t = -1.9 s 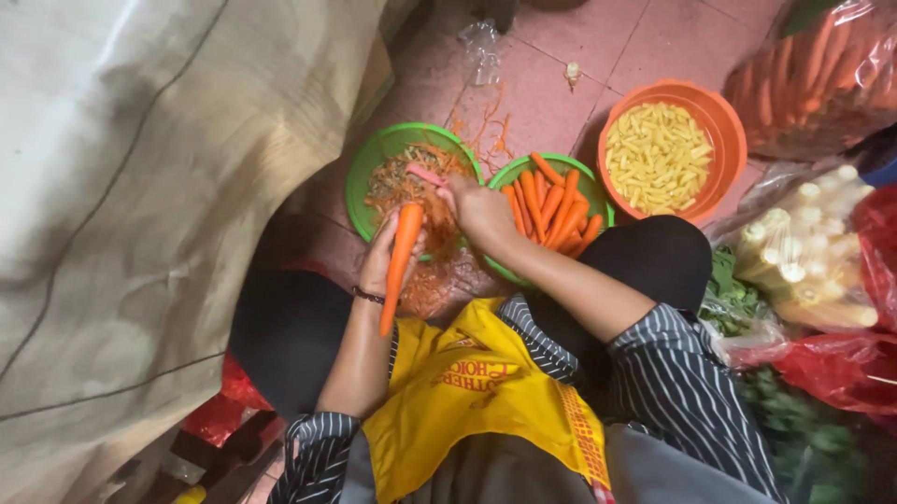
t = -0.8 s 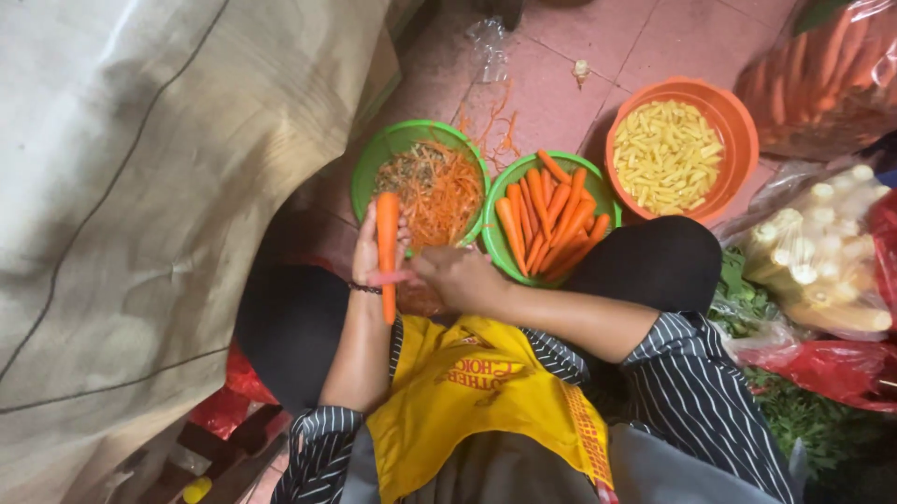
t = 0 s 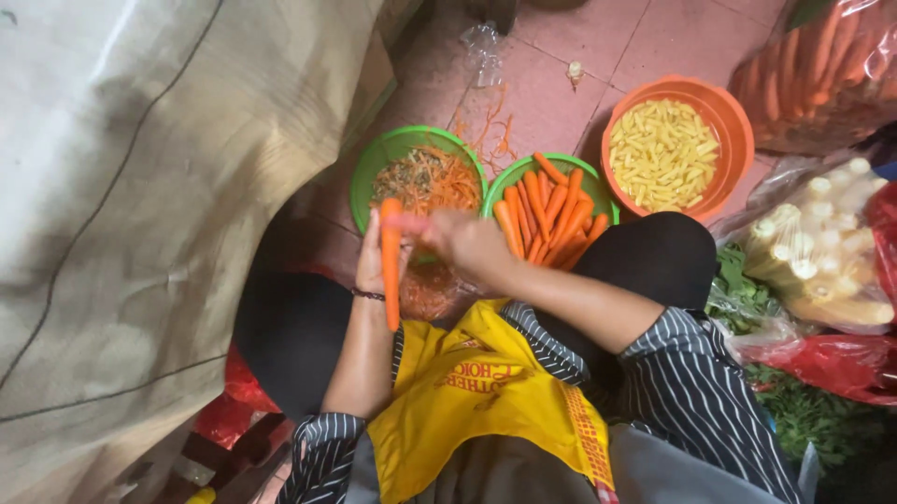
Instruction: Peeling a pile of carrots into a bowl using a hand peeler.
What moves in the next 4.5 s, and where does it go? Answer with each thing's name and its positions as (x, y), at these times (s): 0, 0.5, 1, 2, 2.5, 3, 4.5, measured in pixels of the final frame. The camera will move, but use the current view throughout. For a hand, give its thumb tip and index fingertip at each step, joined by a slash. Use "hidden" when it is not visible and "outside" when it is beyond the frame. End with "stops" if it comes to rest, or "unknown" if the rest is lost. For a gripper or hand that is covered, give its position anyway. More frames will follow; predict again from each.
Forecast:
pink hand peeler: (413, 224) (404, 259) (400, 280) (423, 191) (431, 177) (419, 193) (420, 206)
thick tapered carrot: (391, 259) (389, 259) (388, 264) (398, 267) (403, 267) (397, 268) (422, 197)
left hand: (373, 211)/(399, 209) (373, 213)/(384, 200) (371, 215)/(395, 209) (383, 217)/(396, 204) (387, 215)/(406, 205) (378, 215)/(395, 205) (409, 231)/(405, 211)
right hand: (427, 232)/(442, 229) (424, 256)/(435, 251) (419, 266)/(430, 256) (433, 212)/(446, 209) (436, 198)/(448, 193) (427, 211)/(440, 204) (448, 204)/(451, 192)

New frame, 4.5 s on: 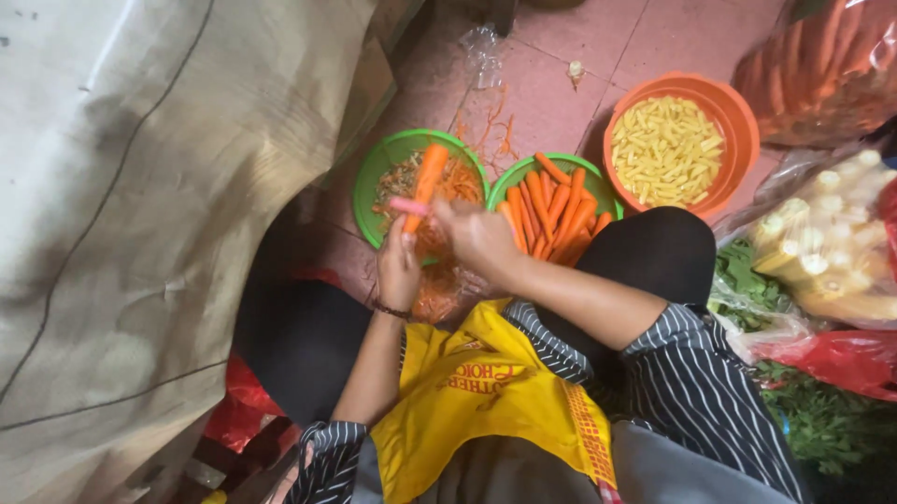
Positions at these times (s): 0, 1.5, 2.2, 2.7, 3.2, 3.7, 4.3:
pink hand peeler: (418, 209) (416, 189) (438, 151) (433, 163) (416, 190) (419, 180) (429, 163)
thick tapered carrot: (421, 200) (407, 228) (415, 224) (411, 226) (399, 225) (403, 231) (424, 232)
left hand: (408, 234)/(404, 214) (399, 228)/(409, 215) (407, 237)/(415, 216) (404, 235)/(415, 219) (396, 228)/(407, 211) (395, 227)/(418, 211) (407, 227)/(436, 245)
right hand: (446, 206)/(448, 195) (428, 200)/(437, 189) (448, 174)/(459, 168) (440, 177)/(450, 169) (431, 199)/(444, 191) (431, 194)/(444, 182) (413, 203)/(430, 150)

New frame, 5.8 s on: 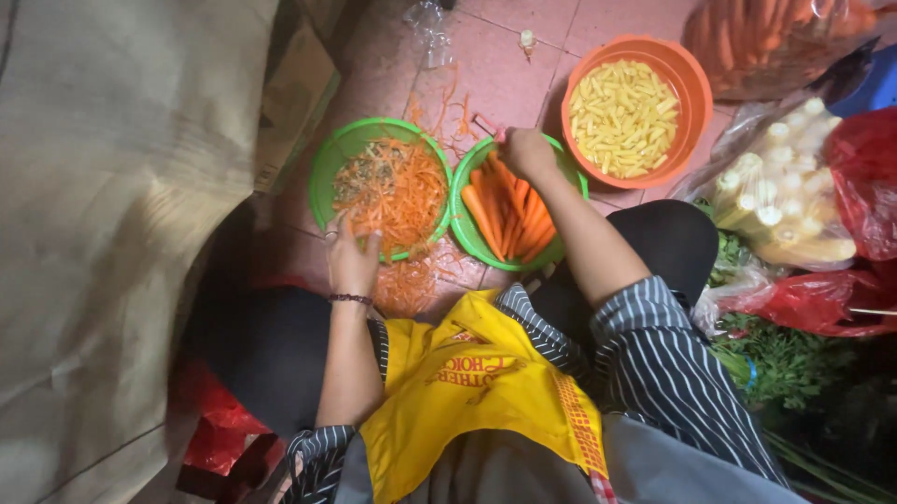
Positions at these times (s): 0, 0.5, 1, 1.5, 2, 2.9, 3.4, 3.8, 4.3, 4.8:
pink hand peeler: (492, 132) (460, 180) (472, 169) (474, 166) (410, 126) (385, 156) (398, 136) (399, 131) (382, 154) (367, 210)
long tapered carrot: hidden hidden hidden hidden (409, 200) (382, 220) (383, 219) (380, 218) (360, 215) (352, 211)
left hand: (379, 232)/(353, 209) (356, 227)/(341, 226) (375, 238)/(345, 214) (366, 237)/(332, 194) (417, 236)/(395, 199) (385, 246)/(379, 211) (377, 244)/(375, 213) (371, 243)/(370, 214) (364, 238)/(361, 208) (352, 232)/(355, 207)
right hand: (496, 157)/(506, 147) (463, 193)/(466, 195) (482, 183)/(484, 170) (481, 185)/(486, 174) (406, 159)/(414, 150) (405, 180)/(406, 171) (412, 165)/(414, 151) (407, 158)/(416, 149) (401, 163)/(408, 162) (396, 202)/(404, 194)

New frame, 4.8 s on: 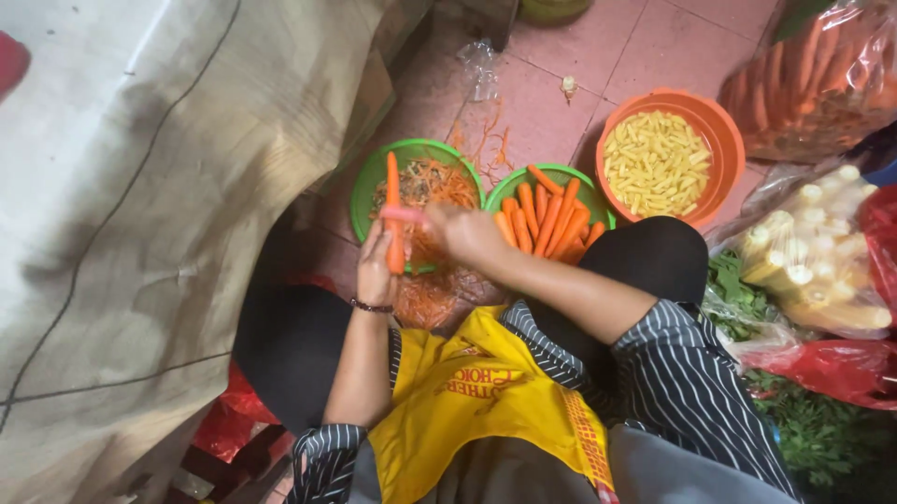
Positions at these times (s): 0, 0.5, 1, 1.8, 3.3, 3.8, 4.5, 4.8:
pink hand peeler: (409, 214) (420, 185) (442, 155) (434, 159) (439, 155) (441, 147) (456, 144) (455, 152)
long tapered carrot: (394, 214) (407, 217) (410, 220) (413, 227) (414, 226) (405, 223) (412, 223) (419, 221)
left hand: (392, 233)/(397, 211) (397, 239)/(400, 215) (401, 243)/(403, 216) (400, 241)/(407, 218) (404, 246)/(407, 218) (393, 242)/(398, 217) (397, 236)/(396, 229) (398, 235)/(395, 227)
right hand: (438, 210)/(446, 204) (439, 207)/(443, 198) (454, 180)/(458, 175) (450, 183)/(453, 179) (445, 180)/(454, 179) (445, 175)/(458, 173) (437, 177)/(443, 181) (437, 186)/(457, 161)

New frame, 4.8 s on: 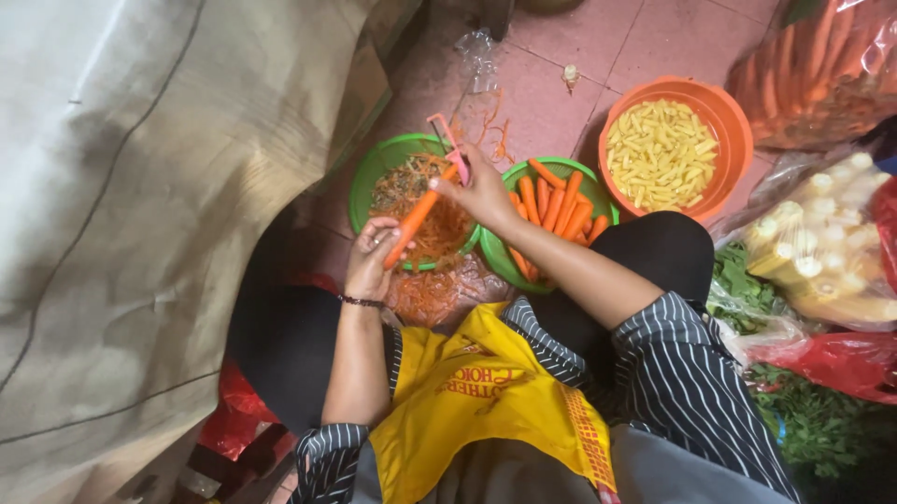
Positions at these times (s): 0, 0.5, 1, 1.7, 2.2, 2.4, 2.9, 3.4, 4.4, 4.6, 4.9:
pink hand peeler: (451, 147) (387, 314) (413, 205) (410, 207) (428, 187) (394, 295) (407, 245) (414, 192) (403, 233) (411, 209) (395, 296)
long tapered carrot: (416, 217) (374, 253) (399, 268) (395, 272) (400, 275) (390, 267) (394, 269) (390, 271) (387, 266) (396, 271) (388, 265)
left hand: (396, 231)/(392, 223) (352, 223)/(362, 207) (383, 226)/(396, 206) (385, 230)/(395, 207) (385, 231)/(397, 211) (373, 225)/(382, 206) (378, 226)/(388, 207) (374, 226)/(385, 210) (371, 221)/(388, 209) (386, 226)/(398, 211) (375, 223)/(384, 204)
right hand: (433, 182)/(454, 156) (409, 320)/(400, 301) (432, 222)/(444, 220) (428, 232)/(435, 225) (434, 211)/(443, 205) (417, 282)/(422, 271) (421, 265)/(425, 257) (427, 223)/(433, 218) (423, 242)/(433, 237) (425, 231)/(436, 220) (422, 278)/(424, 266)

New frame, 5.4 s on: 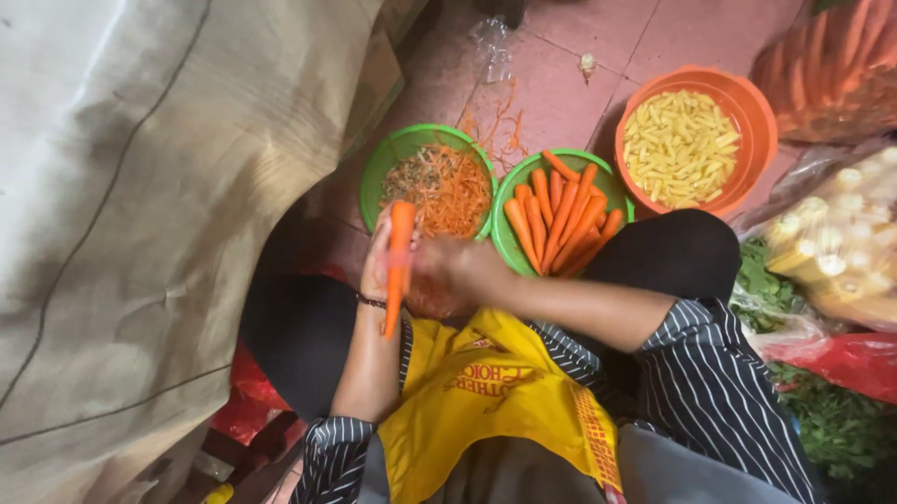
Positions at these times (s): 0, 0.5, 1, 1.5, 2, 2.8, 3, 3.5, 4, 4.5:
pink hand peeler: (408, 259) (417, 213) (433, 182) (418, 221) (410, 277) (420, 227) (415, 242) (423, 197) (416, 233) (482, 205)
long tapered carrot: (397, 263) (399, 272) (404, 270) (395, 275) (394, 269) (399, 279) (401, 274) (403, 279) (404, 262) (477, 200)
left hand: (383, 221)/(396, 207) (389, 222)/(401, 204) (387, 221)/(400, 207) (381, 221)/(407, 216) (379, 223)/(389, 206) (385, 229)/(397, 214) (387, 224)/(399, 211) (394, 228)/(408, 215) (369, 224)/(370, 218) (360, 223)/(354, 219)
right hand: (425, 265)/(428, 253) (435, 231)/(445, 220) (440, 208)/(453, 202) (436, 234)/(444, 224) (427, 273)/(434, 260) (439, 230)/(449, 222) (425, 262)/(430, 247) (431, 225)/(441, 211) (423, 248)/(435, 234) (493, 236)/(488, 212)

